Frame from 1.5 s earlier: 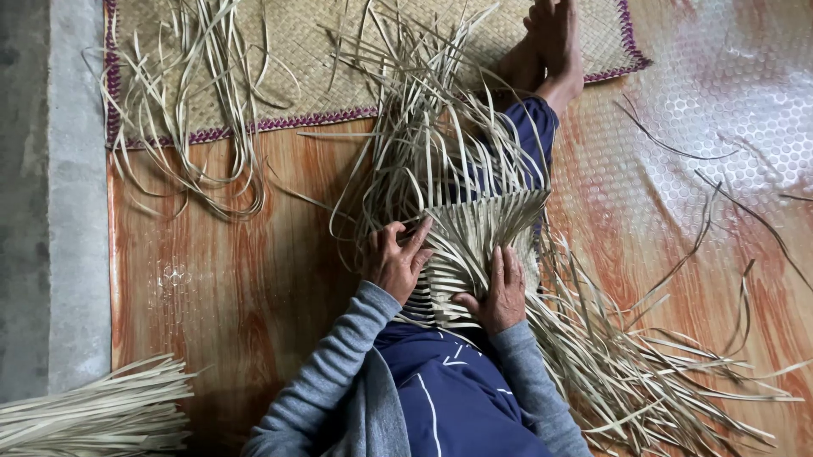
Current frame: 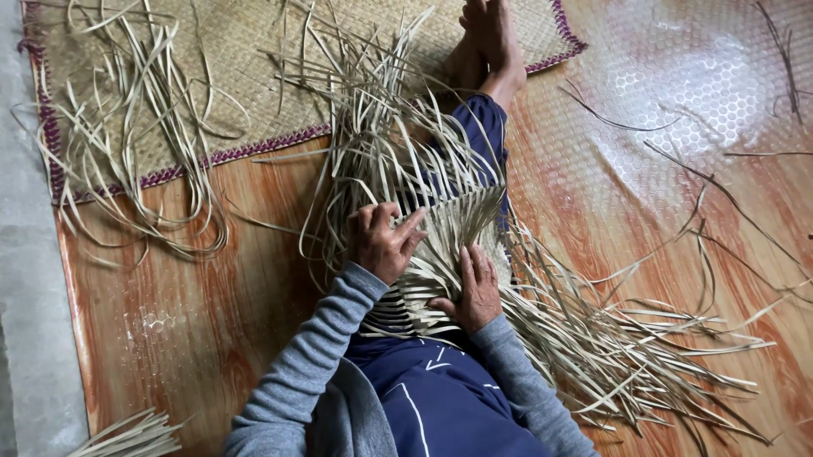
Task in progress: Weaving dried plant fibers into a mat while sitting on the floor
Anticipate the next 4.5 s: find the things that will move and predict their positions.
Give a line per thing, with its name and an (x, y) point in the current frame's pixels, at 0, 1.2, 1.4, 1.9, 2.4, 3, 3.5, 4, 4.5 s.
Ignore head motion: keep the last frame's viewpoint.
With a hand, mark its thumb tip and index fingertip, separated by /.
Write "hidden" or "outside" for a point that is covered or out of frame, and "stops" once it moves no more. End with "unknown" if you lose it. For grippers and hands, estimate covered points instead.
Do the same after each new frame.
left hand: (425, 232)/(427, 211) (459, 217)/(458, 197) (458, 217)/(459, 198) (460, 216)/(461, 198) (472, 219)/(471, 201) (474, 223)/(477, 199) (477, 225)/(491, 199) (381, 210)/(392, 199) (378, 252)/(373, 241)
right hand: (427, 307)/(461, 248) (426, 307)/(461, 247) (427, 307)/(462, 248) (426, 307)/(462, 248) (427, 308)/(462, 249) (428, 309)/(463, 250) (428, 309)/(462, 251) (446, 304)/(471, 252) (461, 293)/(499, 241)

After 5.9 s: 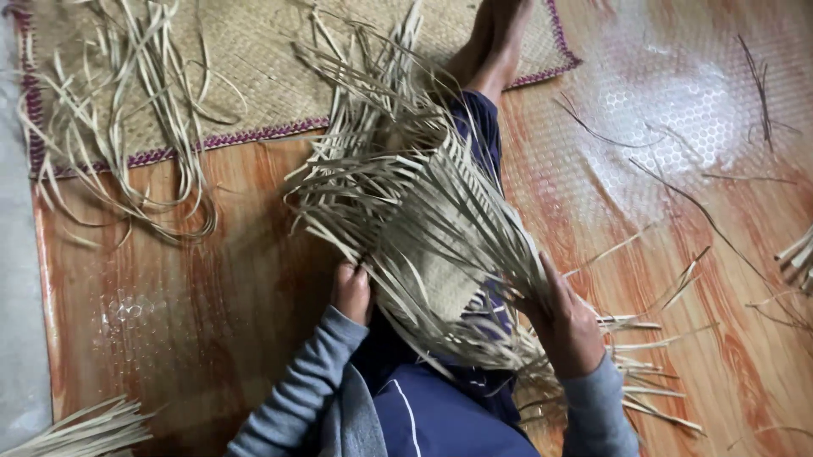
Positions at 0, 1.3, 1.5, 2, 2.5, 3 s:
partly woven mat with loose fiber ends: (434, 248) (404, 249) (409, 247) (414, 244) (422, 249) (445, 264)
left hand: (367, 262)/(369, 259) (341, 220)/(333, 203) (371, 166)/(375, 168) (327, 22)/(307, 39) (364, 257)/(319, 235) (398, 279)/(388, 270)
right hand: (515, 304)/(535, 256) (415, 266)/(402, 246) (416, 266)/(404, 246) (422, 263)/(409, 244) (455, 225)/(474, 176) (493, 255)/(502, 238)

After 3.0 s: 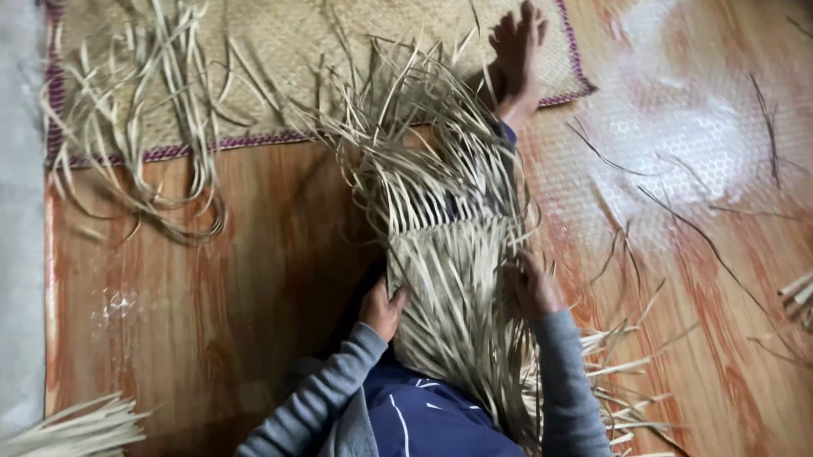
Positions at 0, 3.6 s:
partly woven mat with loose fiber ends: (455, 277) (455, 252)
left hand: (409, 289)/(399, 279) (275, 92)/(279, 79)

